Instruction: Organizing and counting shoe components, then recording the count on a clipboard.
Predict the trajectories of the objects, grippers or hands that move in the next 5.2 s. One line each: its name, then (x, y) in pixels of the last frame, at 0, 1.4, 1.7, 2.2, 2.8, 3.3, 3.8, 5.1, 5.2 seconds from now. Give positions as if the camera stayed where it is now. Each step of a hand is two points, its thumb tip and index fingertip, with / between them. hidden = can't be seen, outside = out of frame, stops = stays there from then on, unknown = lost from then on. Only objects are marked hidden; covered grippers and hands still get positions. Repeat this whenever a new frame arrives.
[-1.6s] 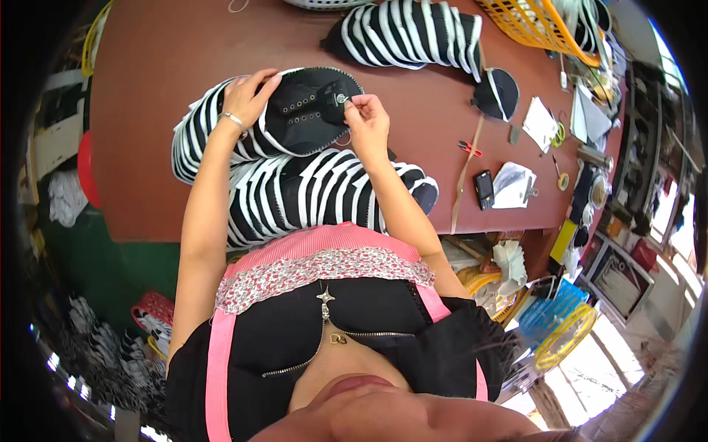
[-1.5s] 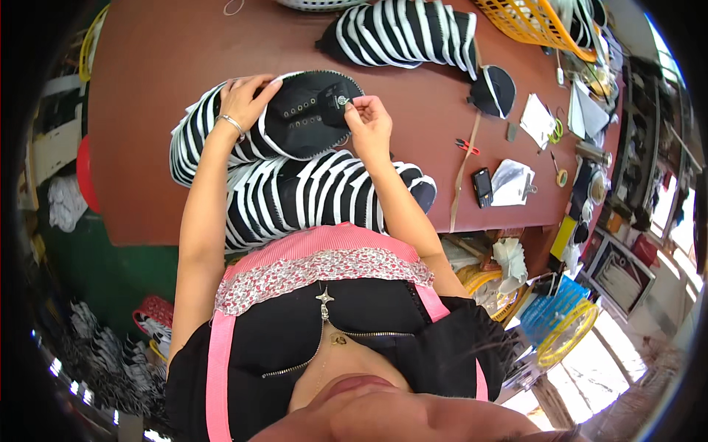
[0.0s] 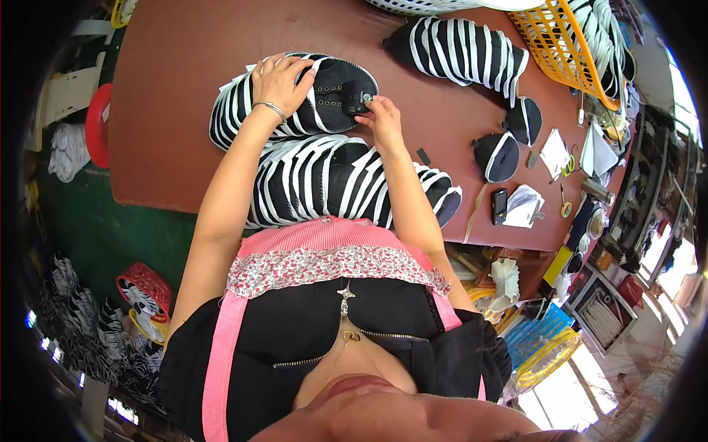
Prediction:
stack of black shoe uppers with white edges: (271, 102) (261, 107) (263, 105) (273, 102) (258, 112) (264, 108) (273, 104) stops
black shoe upper with white edge: (337, 95) (376, 108) stops
black shoe upper with white edge: hidden (314, 91) (310, 83) (407, 114) (386, 112) stops
black shoe upper with white edge: hidden hidden hidden (318, 90) (320, 92) (320, 86) (434, 134) (415, 125) (415, 125)
black shoe upper with white edge: hidden hidden hidden hidden hidden hidden (304, 93) (516, 133) (482, 149)
left hand: (311, 72)/(309, 61) (298, 63)/(302, 55) (299, 65)/(303, 51) (287, 79)/(282, 59) (288, 77)/(282, 61) (285, 71)/(287, 60) (272, 73)/(271, 61) (258, 84)/(246, 67) (261, 85)/(251, 71)
right hand: (368, 102)/(367, 98) (338, 88)/(338, 89) (306, 103)/(308, 104) (398, 109)/(417, 96) (356, 87)/(351, 87) (298, 102)/(302, 101) (406, 118)/(422, 109) (469, 120)/(476, 115) (461, 134)/(465, 131)

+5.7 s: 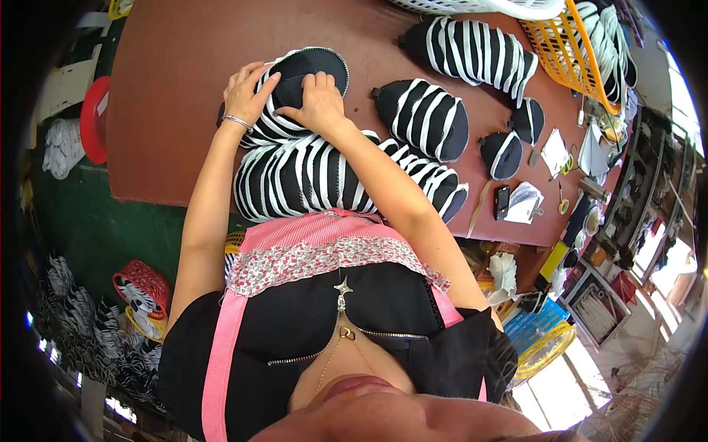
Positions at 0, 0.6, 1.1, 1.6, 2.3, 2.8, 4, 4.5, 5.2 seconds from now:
stack of black shoe uppers with white edges: (277, 99) (268, 104) (278, 102) (279, 101) (266, 106) (268, 105) (265, 109) stops
black shoe upper with white edge: (310, 82) (312, 87) (505, 105) (451, 134) stops
black shoe upper with white edge: hidden hidden (297, 94) (300, 93) (304, 96) (343, 18) stops
black shoe upper with white edge: hidden hidden hidden hidden hidden hidden (295, 95) (321, 79) (352, 72)
left hand: (273, 78)/(266, 66) (267, 75)/(264, 68) (252, 87)/(239, 71) (258, 86)/(248, 72) (245, 89)/(225, 76) (246, 107)/(224, 101) (236, 116)/(235, 118) (237, 111)/(237, 112) (239, 111)/(239, 111)
right hand: (286, 106)/(305, 86) (336, 76)/(343, 70) (449, 111)/(459, 102) (314, 99)/(331, 83) (317, 84)/(326, 73) (283, 90)/(295, 66) (269, 113)/(281, 99) (271, 119)/(266, 98) (316, 84)/(312, 85)

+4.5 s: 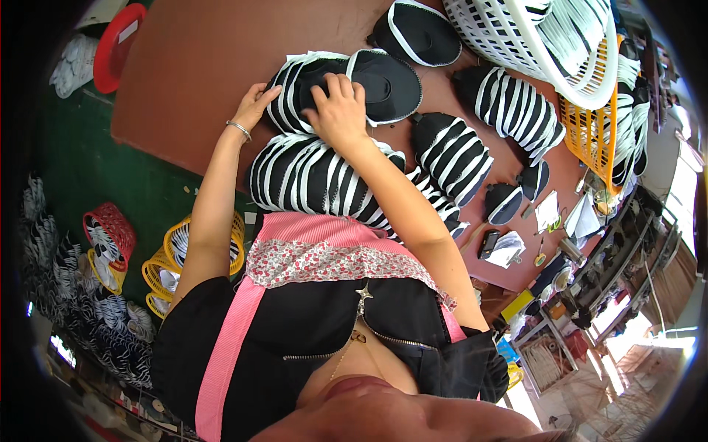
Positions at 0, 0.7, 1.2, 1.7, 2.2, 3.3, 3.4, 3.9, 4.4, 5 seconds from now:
stack of black shoe uppers with white edges: (308, 94) (307, 96) (305, 97) (306, 83) (306, 83) (309, 85) (314, 86) (308, 91) (295, 88) (283, 93)
black shoe upper with white edge: (378, 87) (406, 92) stops
black shoe upper with white edge: hidden (343, 93) (345, 92) (348, 91) (361, 100) (509, 219) stops
black shoe upper with white edge: hidden hidden hidden hidden hidden (323, 83) (326, 77) (326, 81) (321, 82) (406, 73)
left hand: (278, 86)/(273, 86) (280, 86)/(274, 85) (280, 85)/(277, 86) (304, 92)/(292, 82) (355, 154)/(350, 117) (270, 85)/(270, 92) (276, 90)/(275, 91) (268, 88)/(276, 87) (244, 80)/(267, 77) (215, 82)/(244, 87)
right hand: (313, 107)/(317, 85) (367, 88)/(362, 88) (373, 90)/(370, 89) (386, 103)/(387, 96) (403, 127)/(400, 107) (324, 104)/(342, 83) (306, 104)/(324, 81) (313, 108)/(318, 85) (355, 78)/(350, 77) (382, 101)/(386, 92)

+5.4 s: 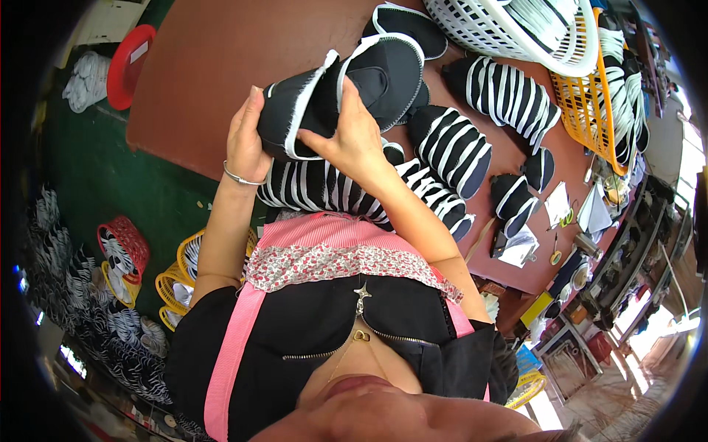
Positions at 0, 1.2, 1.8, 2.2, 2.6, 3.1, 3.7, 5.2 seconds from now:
stack of black shoe uppers with white edges: (299, 113) (310, 104) (302, 99) (309, 83) (318, 94) (355, 98) (368, 83) (383, 85)
black shoe upper with white edge: (472, 169) (472, 169) (472, 169) (472, 169) (472, 169) (477, 162) (433, 95) hidden
black shoe upper with white edge: (409, 27) (409, 27) (409, 27) (410, 47) (342, 91) (373, 108) hidden hidden
black shoe upper with white edge: (414, 99) (414, 99) (328, 91) (330, 79) hidden hidden hidden hidden
black shoe upper with white edge: (378, 83) (335, 94) hidden hidden hidden hidden hidden hidden
left hand: (248, 87)/(282, 87) (260, 107)/(276, 96) (278, 104)/(288, 91) (271, 102)/(280, 88) (262, 95)/(280, 83) (307, 73)/(325, 77) (311, 73)/(321, 77) (336, 85)/(370, 70)
right hand: (304, 129)/(341, 75) (323, 91)/(324, 85) (332, 78)/(334, 80) (389, 59)/(393, 52) (360, 106)/(390, 86) (429, 127)/(448, 137) (353, 104)/(372, 97) (354, 129)/(359, 119)

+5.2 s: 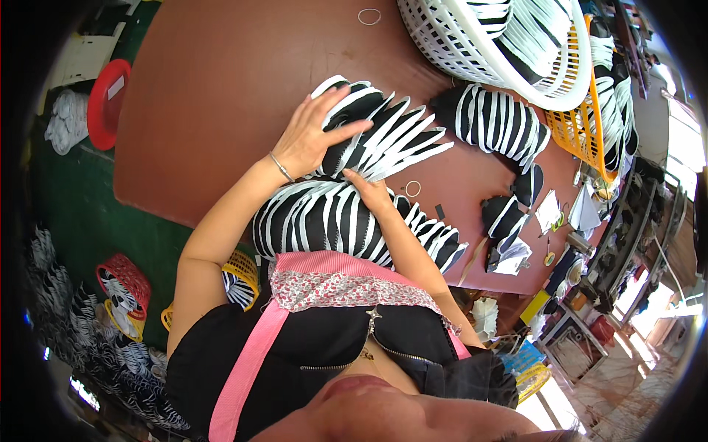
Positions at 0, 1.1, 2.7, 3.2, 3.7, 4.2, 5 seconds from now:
stack of black shoe uppers with white edges: (371, 130) (369, 133) (284, 130) (293, 128) stops
stack of black shoe uppers with white edges: (492, 122) (492, 122) (500, 125) (472, 142) (426, 162) stops
left hand: (323, 137)/(357, 122) (382, 147)/(372, 124) (260, 102)/(272, 64) (421, 125)/(417, 113) (390, 160)/(373, 123) (392, 155)/(423, 153) (423, 168)/(432, 149)
right hand: (345, 173)/(349, 160) (333, 182)/(346, 152) (536, 126)/(542, 134) (473, 165)/(478, 154) (417, 193)/(423, 181) (415, 197)/(421, 185) (412, 194)/(415, 185)

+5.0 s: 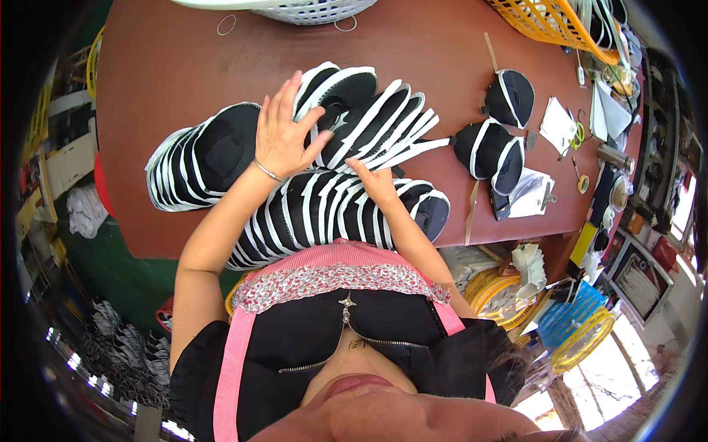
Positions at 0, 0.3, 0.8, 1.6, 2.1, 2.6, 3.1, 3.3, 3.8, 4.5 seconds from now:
stack of black shoe uppers with white edges: (205, 160) (205, 160) (205, 160) (205, 160) (205, 160) (205, 160) (205, 160) (205, 160) (178, 182) (241, 165)
stack of black shoe uppers with white edges: (365, 122) (360, 122) (357, 115) (355, 119) (354, 115) (349, 113) (354, 108) (354, 105) (256, 129) (270, 132)
left hand: (327, 136)/(323, 112) (341, 141)/(369, 132) (367, 139)/(352, 115) (379, 135)/(391, 118) (376, 134)/(418, 135) (382, 137)/(411, 130) (303, 131)/(275, 108) (291, 112)/(274, 104) (243, 124)/(228, 92) (278, 113)/(276, 86)
right hand: (350, 164)/(353, 151) (344, 163)/(349, 149) (335, 163)/(345, 141) (320, 173)/(331, 152) (324, 172)/(347, 132) (324, 171)/(352, 131) (334, 157)/(348, 132) (326, 147)/(333, 129) (223, 176)/(242, 156) (496, 154)/(499, 154)

